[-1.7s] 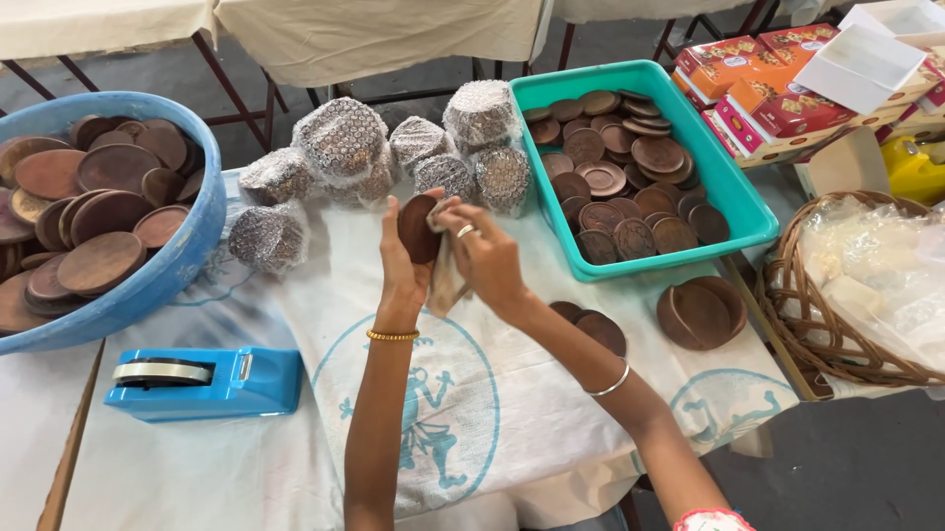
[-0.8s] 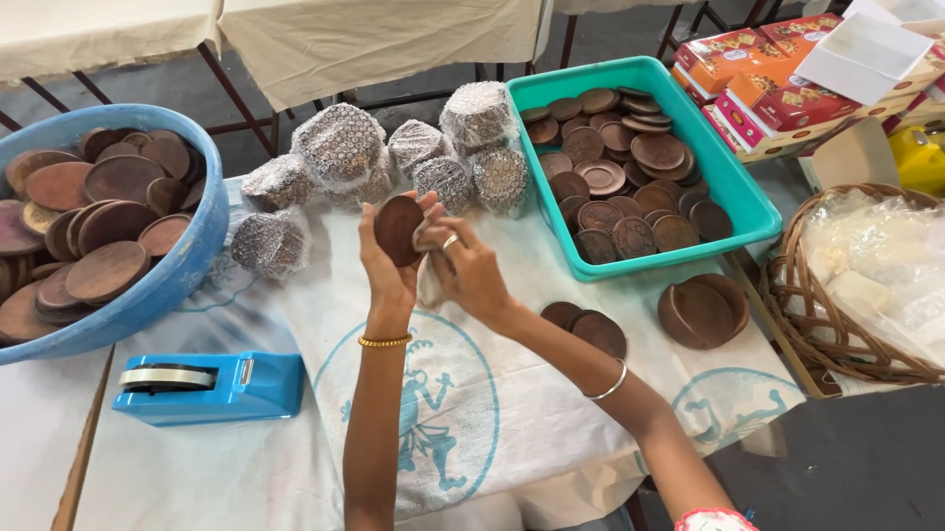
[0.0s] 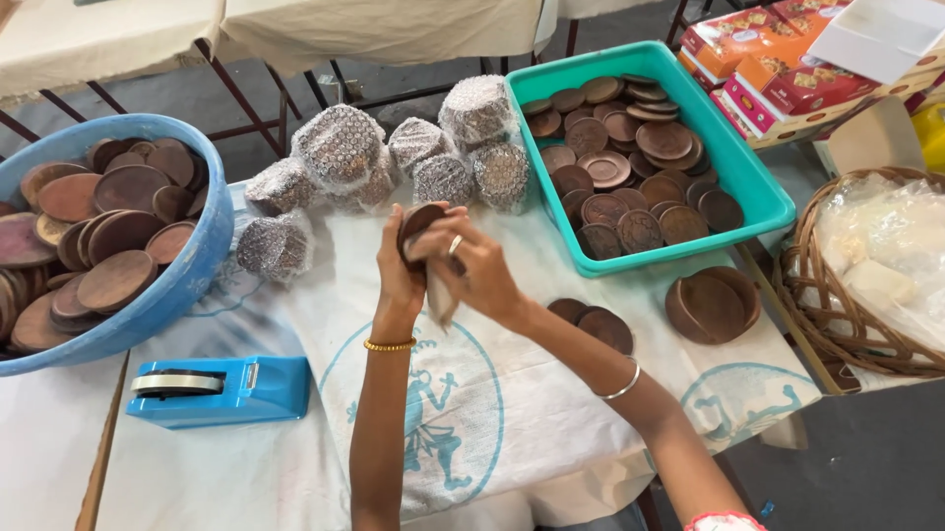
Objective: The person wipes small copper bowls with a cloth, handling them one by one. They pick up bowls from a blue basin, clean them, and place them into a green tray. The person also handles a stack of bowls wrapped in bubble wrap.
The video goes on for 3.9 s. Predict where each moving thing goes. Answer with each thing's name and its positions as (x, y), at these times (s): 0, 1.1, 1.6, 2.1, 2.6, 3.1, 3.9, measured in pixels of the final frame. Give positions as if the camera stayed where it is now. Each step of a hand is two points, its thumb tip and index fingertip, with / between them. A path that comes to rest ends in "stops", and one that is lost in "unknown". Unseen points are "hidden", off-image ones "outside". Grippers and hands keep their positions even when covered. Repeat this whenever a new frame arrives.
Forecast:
beige wiping cloth: (440, 283) (442, 289) (443, 295) (443, 276) (449, 272) (464, 264) (456, 249)
small round copper dish: (421, 235) (436, 239) (440, 241) (407, 230) (426, 256) (438, 252) (430, 249)
left hand: (385, 211)/(433, 206) (409, 210)/(454, 214) (397, 212)/(457, 217) (350, 216)/(418, 200) (372, 229)/(434, 225) (443, 220)/(451, 232) (432, 227)/(433, 216)
right hand: (427, 255)/(420, 245) (427, 254)/(420, 243) (422, 258)/(419, 245) (437, 249)/(431, 237) (432, 241)/(423, 221) (452, 227)/(439, 207) (463, 218)/(462, 185)

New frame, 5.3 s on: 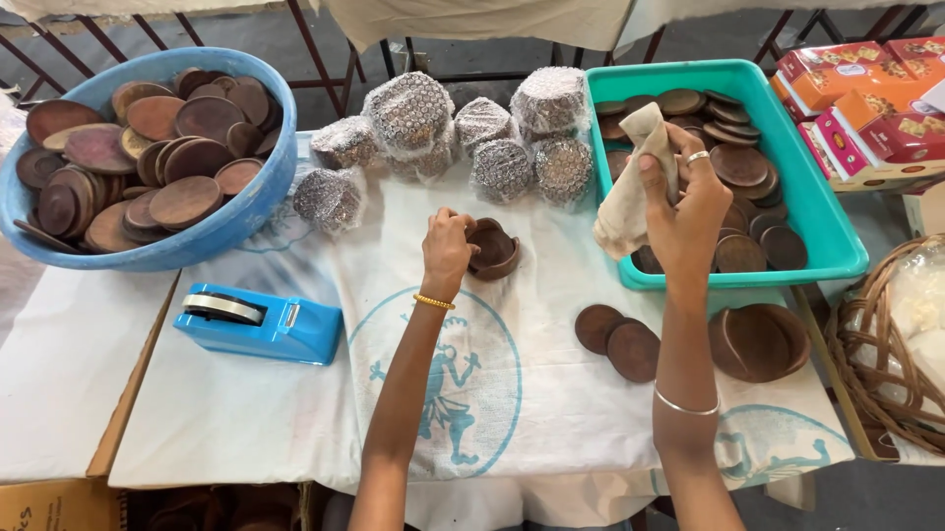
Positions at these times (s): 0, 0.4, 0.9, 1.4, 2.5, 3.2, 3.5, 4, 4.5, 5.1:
beige wiping cloth: (632, 184) (652, 185) (685, 182) (607, 175) (507, 224) (532, 240) (528, 256) (548, 237) (528, 240) (530, 257)
small round copper dish: (486, 242) (500, 245) stops
small round copper dish: (600, 327) (600, 327) (596, 310) (590, 210) (510, 187) (503, 210) (514, 196) stops
left hand: (476, 252)/(473, 225) (493, 255)/(495, 222) (571, 346)/(598, 287) (567, 254)/(554, 173) (477, 174)/(537, 169) (497, 181)/(542, 181) (488, 179)/(539, 178) (490, 179)/(530, 180) (495, 182)/(535, 185) (490, 183)/(532, 190)
right hand: (640, 152)/(657, 126) (666, 155)/(687, 124) (709, 159)/(736, 124) (608, 166)/(622, 133) (501, 218)/(500, 193) (528, 198)/(526, 182) (519, 217)/(514, 200) (535, 206)/(529, 191) (523, 203)/(522, 190) (516, 224)/(508, 207)

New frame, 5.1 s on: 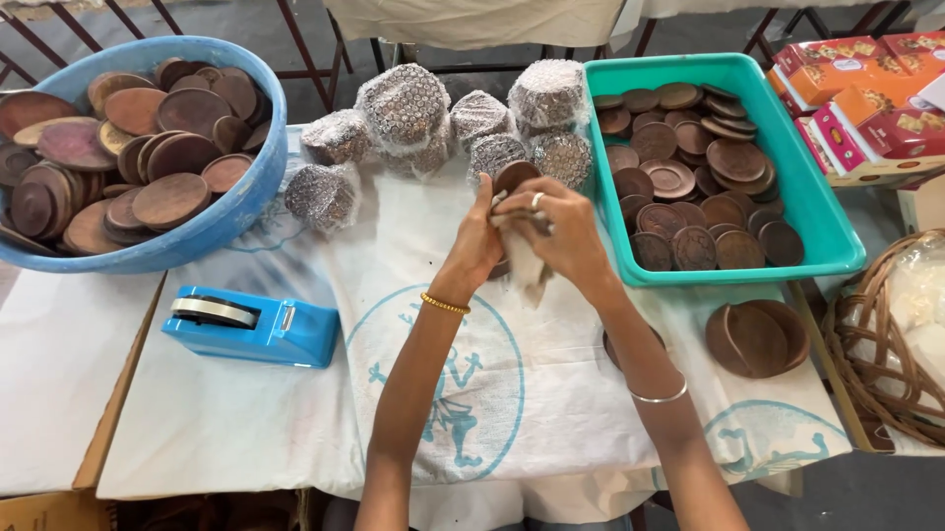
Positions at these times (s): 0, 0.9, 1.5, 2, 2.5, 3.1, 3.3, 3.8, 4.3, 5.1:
beige wiping cloth: (523, 254) (519, 249) (540, 189) (539, 220) (511, 219) (546, 213) (548, 207) (555, 221) (530, 208) (531, 213)
small round copper dish: (515, 190) (519, 195) (481, 179) (503, 195) (517, 199) (519, 206) (522, 207) (523, 183) (511, 193) (511, 185)
left hand: (481, 179)/(523, 186) (479, 177)/(526, 183) (508, 196)/(448, 145) (530, 226)/(471, 149) (512, 221)/(473, 149) (544, 237)/(472, 151) (545, 236)/(477, 153) (532, 217)/(505, 150) (506, 203)/(507, 174) (497, 192)/(493, 177)
right hand: (508, 220)/(500, 203) (505, 212)/(506, 195) (537, 181)/(541, 163) (527, 204)/(524, 187) (507, 219)/(504, 205) (533, 190)/(538, 173) (539, 184)/(538, 161) (549, 176)/(552, 163) (530, 185)/(531, 162) (535, 187)/(540, 156)

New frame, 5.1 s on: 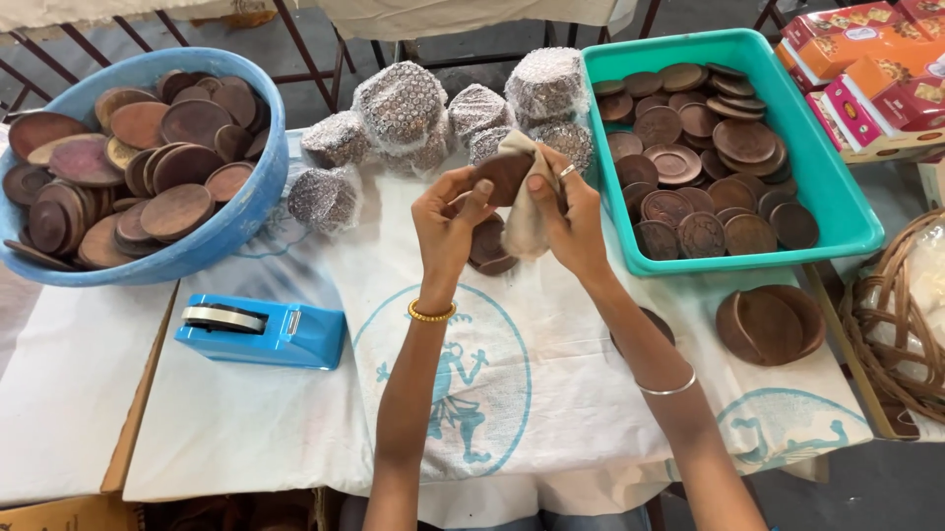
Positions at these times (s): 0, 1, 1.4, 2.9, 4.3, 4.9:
beige wiping cloth: (526, 207) (493, 195) (528, 226) (491, 226) (690, 169) (689, 165)
small round copper dish: (503, 178) (487, 219) (496, 217) (468, 183) (462, 242) (476, 242)
left hand: (490, 186)/(486, 172) (486, 205)/(486, 192) (492, 208)/(490, 190) (463, 181)/(458, 166) (468, 246)/(446, 223) (470, 257)/(468, 253)
right hand: (528, 180)/(532, 147) (503, 206)/(497, 171) (517, 200)/(513, 163) (492, 204)/(506, 162) (722, 137)/(728, 129) (720, 138)/(725, 125)

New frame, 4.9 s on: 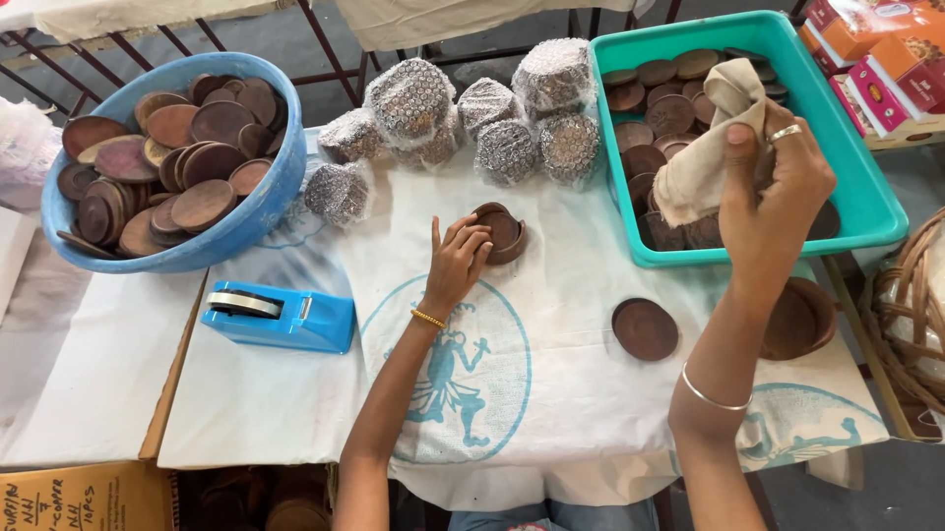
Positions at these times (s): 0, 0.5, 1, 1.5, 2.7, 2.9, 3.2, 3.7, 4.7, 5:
beige wiping cloth: (706, 150) (746, 141) (749, 149) (739, 148) (524, 170) (516, 176) (511, 167) (531, 150) (506, 207) (522, 208)
small round copper dish: (644, 329) (644, 329) (642, 316) (592, 269) (602, 275) stops
small round copper dish: hidden hidden hidden (634, 320) (501, 190) (498, 170) (497, 185) (519, 187) (501, 171) (521, 185)
left hand: (491, 246)/(490, 242) (563, 294)/(560, 259) (650, 364)/(642, 283) (622, 339)/(617, 260) (484, 173)/(514, 152) (462, 166)/(501, 137) (474, 171)/(505, 148) (477, 161)/(529, 143) (456, 158)/(503, 127) (498, 166)/(542, 162)
right hand: (737, 122)/(745, 109) (777, 109)/(784, 117) (786, 124)/(797, 106) (775, 117)/(787, 105) (504, 196)/(490, 159) (487, 210)/(468, 175) (498, 197)/(496, 154) (524, 176)/(524, 133) (498, 190)/(495, 170) (524, 170)/(522, 147)

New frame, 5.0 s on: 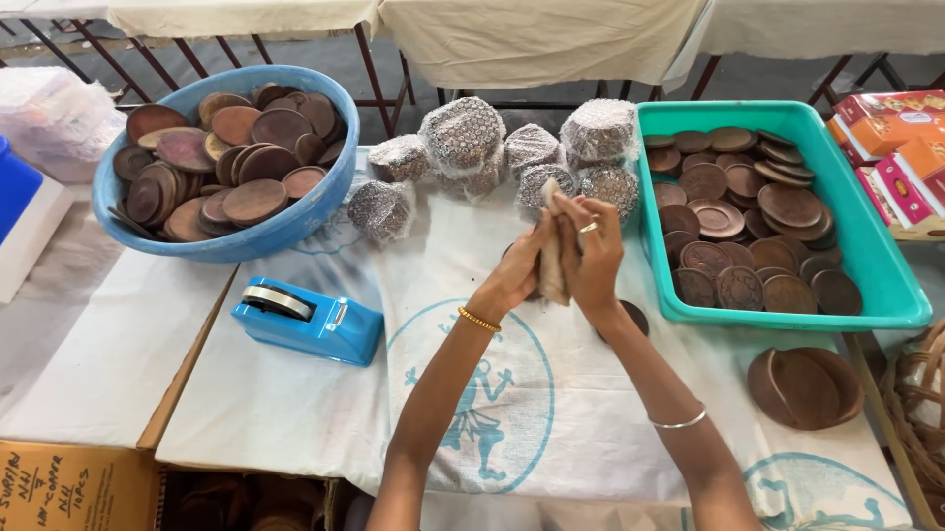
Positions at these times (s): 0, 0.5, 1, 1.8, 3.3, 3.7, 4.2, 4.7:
beige wiping cloth: (554, 251) (559, 259) (555, 241) (551, 243) (536, 273) (551, 258) (542, 277) (554, 264)
small round copper dish: (552, 230) (543, 241) (543, 236) (533, 237) stops
left hand: (531, 209)/(570, 211) (563, 237)/(555, 247) (543, 218)/(543, 236) (535, 237)/(537, 224) (480, 200)/(553, 194) (487, 200)/(569, 198) (473, 206)/(546, 194) (474, 200)/(560, 197)
right hand: (559, 216)/(562, 196) (563, 224)/(553, 205) (573, 218)/(569, 201) (555, 223)/(552, 199) (528, 249)/(525, 237) (552, 228)/(547, 205) (549, 248)/(548, 229) (555, 233)/(553, 220)

